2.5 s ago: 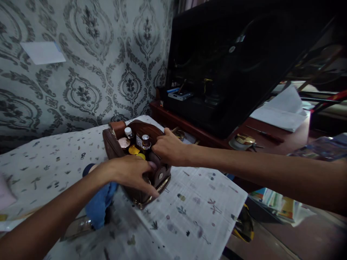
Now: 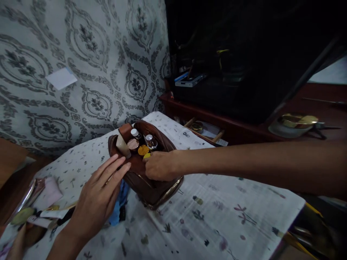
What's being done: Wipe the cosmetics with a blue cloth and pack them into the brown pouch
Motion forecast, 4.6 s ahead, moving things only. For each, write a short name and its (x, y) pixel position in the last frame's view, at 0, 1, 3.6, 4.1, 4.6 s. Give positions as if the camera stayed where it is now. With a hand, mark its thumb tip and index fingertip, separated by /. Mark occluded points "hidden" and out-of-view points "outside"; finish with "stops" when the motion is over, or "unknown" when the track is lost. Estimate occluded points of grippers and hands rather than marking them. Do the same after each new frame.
white cosmetic tubes: (51, 216) (51, 216) hidden (68, 196) (80, 193)
left hand: (117, 181)/(131, 165) (124, 200)/(139, 183) (57, 210)/(46, 210) (82, 206)/(83, 192) (58, 212)/(58, 207)
right hand: (155, 173)/(157, 177) (194, 188)/(164, 195) unknown

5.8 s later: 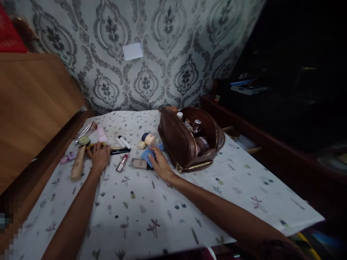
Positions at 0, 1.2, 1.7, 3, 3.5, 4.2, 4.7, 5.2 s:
blue cloth: (149, 155) (152, 156) (146, 154) hidden hidden (139, 166) (135, 163) (136, 164)
foundation bottle with black cap: (141, 164) (149, 170) (145, 169) (147, 169) (151, 168) (147, 170) (145, 168) (144, 168)
left hand: (109, 146)/(108, 146) (151, 169)/(150, 160) (138, 153)/(136, 157) unknown
right hand: (150, 154)/(147, 147) (154, 165)/(152, 165) (149, 174)/(146, 165) (146, 177)/(148, 165) (148, 177)/(144, 163) (147, 176)/(145, 164) (148, 168)/(149, 162) (147, 171)/(148, 162)

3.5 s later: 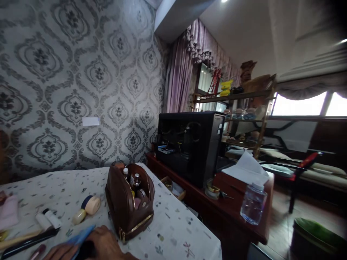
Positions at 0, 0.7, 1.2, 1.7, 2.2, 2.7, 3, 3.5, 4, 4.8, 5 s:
blue cloth: hidden (65, 255) (57, 251) (59, 252) outside (57, 250) outside outside outside outside outside
foundation bottle with black cap: (84, 251) (76, 251) (74, 248) (72, 248) (75, 248) (75, 253) (80, 242) (80, 245) (86, 236) (86, 238) (80, 241)
right hand: outside/(74, 245) outside/(76, 242) (79, 245)/(83, 236) (76, 251)/(81, 236) (80, 249)/(82, 233) (78, 246)/(86, 236) (79, 244)/(88, 236) (82, 242)/(86, 233) (81, 243)/(88, 231) (83, 239)/(92, 232) (85, 235)/(89, 231)

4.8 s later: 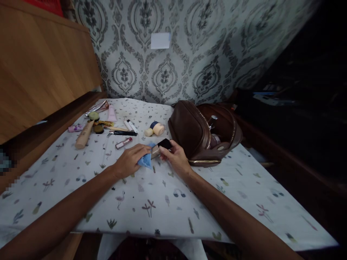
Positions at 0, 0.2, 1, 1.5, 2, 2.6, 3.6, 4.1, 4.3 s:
blue cloth: (146, 157) (143, 156) (166, 147) (138, 151) (151, 153) (147, 141) stops
foundation bottle with black cap: (160, 148) (157, 147) (160, 147) (161, 147) (170, 143) (272, 106) (222, 140) stops
left hand: (145, 157)/(152, 155) (141, 154)/(146, 156) (160, 163)/(170, 165) (134, 156)/(142, 146) (153, 154)/(158, 144) (226, 162)/(228, 141) (208, 166)/(214, 158) (205, 168)/(212, 159) (203, 168)/(212, 158)
right hand: (159, 147)/(163, 147) (161, 146)/(161, 145) (157, 156)/(156, 151) (155, 151)/(160, 146) (162, 148)/(166, 141) (265, 104)/(274, 95) (221, 145)/(219, 137) (220, 147)/(220, 139) (220, 147)/(223, 139)

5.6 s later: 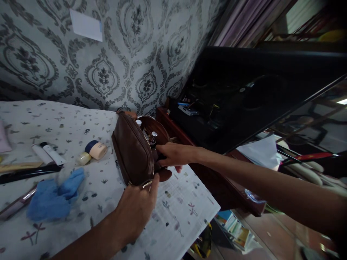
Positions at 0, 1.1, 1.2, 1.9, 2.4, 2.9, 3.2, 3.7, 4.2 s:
left hand: (147, 195)/(157, 175) (151, 133)/(145, 132) (149, 134)/(146, 135) (157, 135)/(156, 134) (145, 146)/(141, 141) (132, 152)/(129, 149) unknown
right hand: (159, 164)/(160, 161) (164, 160)/(161, 155) (164, 159)/(161, 155) (164, 163)/(161, 156) (165, 161)/(162, 156) (166, 162)/(161, 156) (165, 162)/(161, 156) (163, 162)/(161, 156) (163, 152)/(165, 154)

